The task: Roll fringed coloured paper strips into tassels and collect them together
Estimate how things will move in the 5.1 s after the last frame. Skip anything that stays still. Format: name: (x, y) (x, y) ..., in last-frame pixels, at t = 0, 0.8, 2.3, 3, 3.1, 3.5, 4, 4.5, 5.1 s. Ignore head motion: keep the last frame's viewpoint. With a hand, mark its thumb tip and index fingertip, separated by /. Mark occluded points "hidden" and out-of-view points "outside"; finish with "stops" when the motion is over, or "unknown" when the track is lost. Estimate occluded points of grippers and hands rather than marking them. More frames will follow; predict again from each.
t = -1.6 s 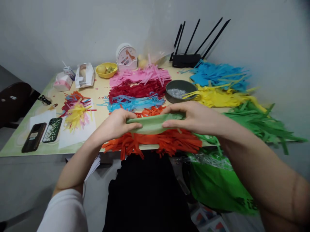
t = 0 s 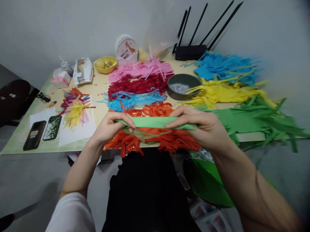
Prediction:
green fringed paper strip: (152, 122) (155, 122) (153, 119) (152, 126) (154, 128) (154, 128) (158, 116) (158, 122) (162, 138)
left hand: (129, 126)/(134, 128) (143, 123)/(141, 123) (141, 124)/(139, 123) (142, 131)/(146, 130) (147, 132)/(149, 132) (147, 134)/(153, 134) (148, 128)/(155, 123) (141, 130)/(149, 132) (157, 138)/(163, 146)
right hand: (173, 125)/(166, 130) (167, 122)/(159, 110) (165, 123)/(162, 120) (170, 134)/(160, 140) (170, 138)/(159, 142) (157, 134)/(154, 139) (153, 129)/(148, 129) (180, 77)/(177, 81) (175, 81)/(175, 82)

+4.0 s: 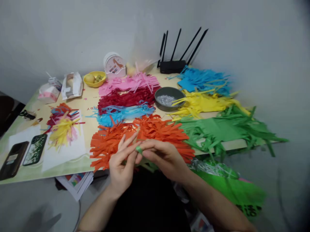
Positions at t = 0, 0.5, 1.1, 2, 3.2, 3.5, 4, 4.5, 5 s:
green fringed paper strip: (139, 151) (140, 162) (150, 172) (126, 168) (133, 172) (130, 172) (121, 182) (55, 140) (62, 133)
left hand: (136, 152)/(143, 145) (129, 156)/(137, 158) (146, 162)/(153, 169) (133, 157)/(135, 159) (133, 160)/(134, 161) (139, 163)/(136, 160) (121, 172)/(118, 173) (73, 128)/(76, 128) (134, 154)/(136, 150)
right hand: (141, 154)/(136, 154) (165, 94)/(163, 97) (162, 95)/(162, 96) (134, 159)/(136, 156) (134, 162)/(136, 159) (136, 160)/(137, 161) (138, 163)/(136, 164) (138, 160)/(137, 161) (150, 159)/(146, 152)

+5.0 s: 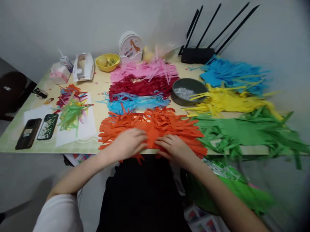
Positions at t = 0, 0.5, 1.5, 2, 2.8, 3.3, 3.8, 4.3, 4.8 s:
orange fringed paper strip: (152, 134) (153, 137) (139, 125) (171, 93) (147, 134) (151, 131) (148, 134) (151, 136) (152, 131)
left hand: (143, 143)/(145, 139) (150, 150)/(148, 142) (117, 133)/(123, 128) (149, 77)/(155, 76) (131, 131)/(138, 131) (128, 126)/(140, 119) (135, 144)/(145, 125) (143, 137)/(133, 139) (131, 129)/(139, 127)
right hand: (157, 150)/(154, 143) (158, 144)/(158, 144) (148, 135)/(143, 131) (149, 130)/(146, 115) (161, 129)/(156, 130) (172, 122)/(160, 119) (179, 127)/(161, 136) (157, 137)/(160, 136) (169, 129)/(161, 130)

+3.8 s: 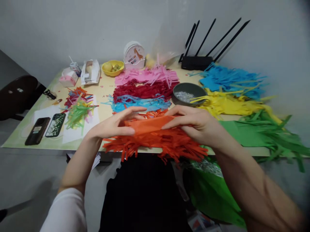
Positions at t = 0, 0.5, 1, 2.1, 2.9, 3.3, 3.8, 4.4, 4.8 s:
orange fringed paper strip: (150, 126) (153, 130) (154, 125) (156, 125) (156, 128) (156, 129) (156, 138) (153, 136) (163, 131)
left hand: (139, 134)/(148, 120) (146, 131)/(137, 133) (135, 124)/(142, 122) (143, 125)/(147, 124) (147, 128)/(143, 131) (143, 131)/(147, 131) (150, 137)/(151, 138) (144, 133)/(153, 133) (149, 140)/(157, 133)
right hand: (179, 123)/(162, 130) (159, 132)/(161, 132) (170, 125)/(162, 125) (168, 127)/(162, 124) (165, 130)/(165, 129) (167, 132)/(164, 133) (168, 144)/(157, 145) (152, 143)/(147, 143) (159, 141)/(156, 142)

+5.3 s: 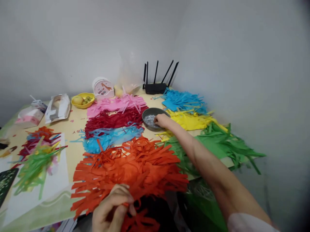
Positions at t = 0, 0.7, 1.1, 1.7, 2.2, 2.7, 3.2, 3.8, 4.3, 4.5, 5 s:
orange fringed paper strip: (135, 213) (130, 217) (113, 229) outside (110, 227) (110, 229) (111, 227) outside (26, 201) (20, 199) (20, 199)
light blue fringed paper strip: (112, 137) (112, 137) (112, 137) (112, 137) (112, 137) (112, 137) (112, 137) (112, 137) (112, 137) (112, 137) (122, 127)
left hand: (125, 206)/(135, 203) (129, 194)/(134, 197) (122, 197)/(123, 196) (118, 205)/(120, 208) (122, 202)/(125, 205) (123, 205)/(123, 205) (128, 207)/(127, 200) (87, 219)/(89, 216) (54, 175)/(55, 174) (72, 163)/(73, 158) (114, 127)/(116, 127)
right hand: (151, 122)/(152, 120) (153, 125)/(153, 124) (129, 190)/(132, 186) (120, 206)/(124, 203) (123, 199)/(124, 201) (124, 202)/(124, 202) (127, 199)/(126, 202) (125, 206)/(120, 208) (136, 171)/(134, 171) (134, 148)/(133, 146) (127, 127)/(124, 123)

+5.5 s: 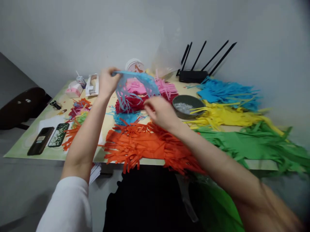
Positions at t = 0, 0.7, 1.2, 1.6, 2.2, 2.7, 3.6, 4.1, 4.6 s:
light blue fringed paper strip: (137, 81) (149, 139) (151, 144) (157, 141) (159, 135) (174, 137) (167, 139) (166, 141) (163, 137)
left hand: (120, 75)/(122, 76) (146, 132)/(139, 135) (154, 140)/(145, 143) (152, 138)/(143, 142) (145, 135)/(145, 137) (166, 139)/(165, 130) (142, 140)/(149, 136) (155, 140)/(143, 143) (152, 137)/(146, 137)
right hand: (148, 105)/(145, 104) (165, 124)/(158, 111) (157, 134)/(154, 127) (164, 130)/(159, 123) (172, 130)/(168, 129) (180, 136)/(176, 134) (192, 142)/(178, 143) (178, 143)/(169, 129) (172, 139)/(179, 141)

